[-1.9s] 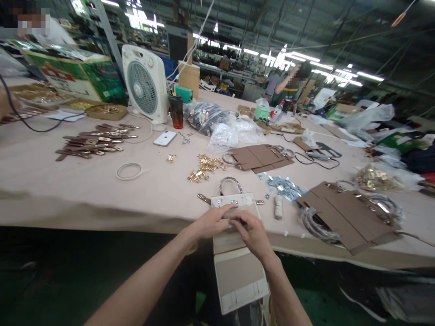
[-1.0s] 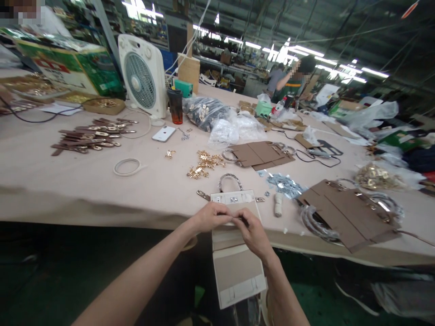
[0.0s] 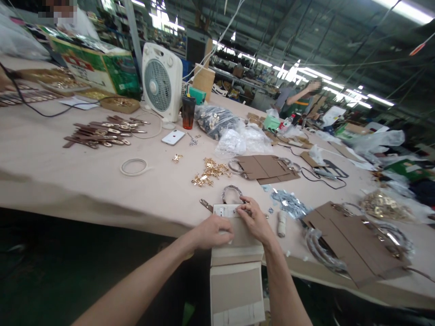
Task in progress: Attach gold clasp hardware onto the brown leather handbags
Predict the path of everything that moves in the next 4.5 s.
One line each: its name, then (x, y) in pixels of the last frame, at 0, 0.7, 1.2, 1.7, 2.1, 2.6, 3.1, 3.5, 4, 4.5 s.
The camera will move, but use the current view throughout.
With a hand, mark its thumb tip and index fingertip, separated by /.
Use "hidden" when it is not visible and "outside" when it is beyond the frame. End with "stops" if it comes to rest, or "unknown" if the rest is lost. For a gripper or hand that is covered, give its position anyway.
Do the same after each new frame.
left hand: (232, 238)/(233, 242) (233, 238)/(233, 243) (235, 230)/(235, 234) (235, 234)/(237, 209) (234, 235)/(241, 217) (236, 236)/(234, 239) (233, 231)/(229, 236) (233, 244)/(232, 246) (231, 249)/(231, 254) (229, 249)/(231, 253)
right hand: (239, 210)/(237, 212) (235, 211)/(237, 200) (241, 205)/(237, 202) (257, 218)/(257, 211) (237, 235)/(232, 230) (240, 235)/(237, 238) (237, 233)/(233, 236) (250, 225)/(248, 223) (225, 210)/(223, 213) (224, 210)/(222, 212)

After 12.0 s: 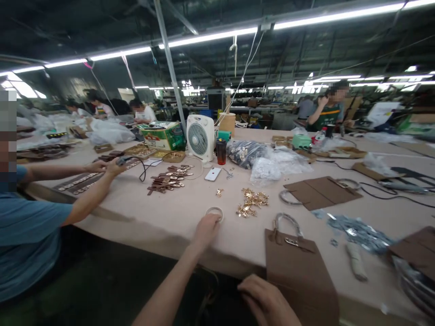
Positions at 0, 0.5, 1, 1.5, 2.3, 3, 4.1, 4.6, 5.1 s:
brown leather handbag panel with cream lining and handles: (300, 288) (300, 288) (300, 288) (300, 288) (289, 284) (289, 286) (291, 287) (292, 293) (292, 294)
thin roll of white tape: (215, 216) (225, 228) hidden hidden hidden (202, 205) stops
left hand: (216, 225)/(222, 219) (230, 239)/(235, 236) (232, 230)/(238, 227) (235, 228)/(238, 229) (217, 210)/(224, 204) (263, 213)/(261, 211) (308, 239)/(313, 239) stops
right hand: (249, 287)/(238, 283) (238, 238)/(236, 227) (241, 233)/(239, 229) (240, 233)/(239, 230) (319, 233)/(318, 235) (317, 234)/(316, 235) (321, 234)/(315, 229) (315, 233)/(311, 227) (310, 232)/(309, 228)

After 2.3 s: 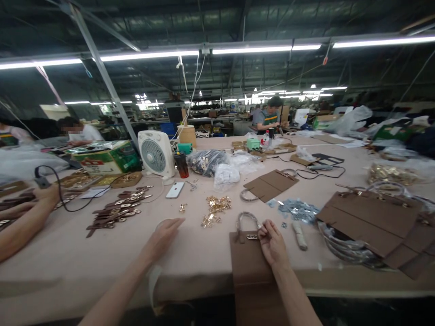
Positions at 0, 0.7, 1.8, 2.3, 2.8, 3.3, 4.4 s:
brown leather handbag panel with cream lining and handles: (255, 281) (255, 283) (257, 283) (258, 288) (258, 289) (262, 287) (262, 288)
left hand: (177, 230)/(185, 221) (224, 218)/(223, 217) (261, 231)/(264, 229) (260, 232)/(266, 230) (259, 232)/(265, 230) (262, 234)/(265, 234) (262, 235)/(257, 225)
right hand: (267, 223)/(267, 224) (265, 224)/(266, 225) (269, 223)/(266, 219) (265, 224)/(263, 219) (261, 224)/(261, 220) (269, 225)/(266, 222) (263, 228)/(259, 226)

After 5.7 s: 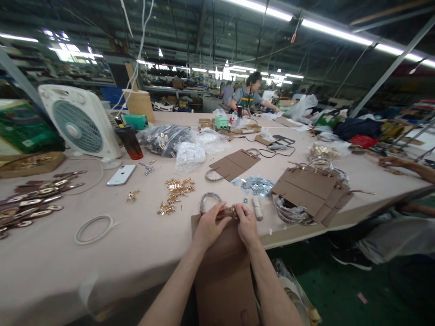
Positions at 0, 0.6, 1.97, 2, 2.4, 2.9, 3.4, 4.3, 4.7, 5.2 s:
brown leather handbag panel with cream lining and handles: (222, 264) (221, 264) (222, 263) (222, 263) (224, 262) (222, 261) (220, 268) (223, 269) (224, 275) (221, 275)
small gold clasp: (229, 211) (225, 209) (227, 213) (227, 213) (226, 213) (228, 216) (224, 217) (218, 220) (230, 229) (219, 220)
left hand: (229, 219)/(226, 204) (223, 211)/(224, 207) (227, 214)/(229, 211) (226, 214)/(229, 212) (226, 214)/(230, 209) (229, 218)/(232, 211) (227, 218)/(232, 207) (218, 223)/(216, 219) (230, 241)/(230, 228) (226, 247)/(229, 237)
right hand: (238, 205)/(233, 210) (235, 210)/(234, 206) (231, 215)/(231, 217) (231, 215)/(231, 217) (232, 213)/(229, 212) (233, 211)/(231, 216) (228, 214)/(224, 212) (232, 213)/(235, 206) (229, 213)/(233, 208) (217, 221)/(217, 218)

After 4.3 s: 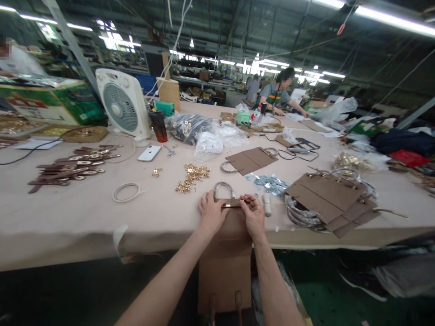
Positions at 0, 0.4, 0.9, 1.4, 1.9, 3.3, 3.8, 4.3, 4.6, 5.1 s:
brown leather handbag panel with cream lining and handles: (226, 248) (227, 252) (225, 252) (224, 244) (227, 237) (225, 239) (230, 232) (229, 239) stops
small gold clasp: (228, 206) (238, 216) (229, 206) (230, 203) (236, 200) (231, 203) stops
left hand: (227, 209)/(226, 205) (237, 226)/(238, 214) (232, 230)/(236, 222) (220, 206)/(213, 196) (223, 196)/(226, 200) (225, 198)/(227, 201) stops
right hand: (242, 202)/(246, 197) (239, 201)/(243, 198) (227, 206)/(227, 204) (230, 205)/(230, 202) (237, 202)/(238, 199) (233, 206)/(230, 201) (234, 205)/(231, 203) stops

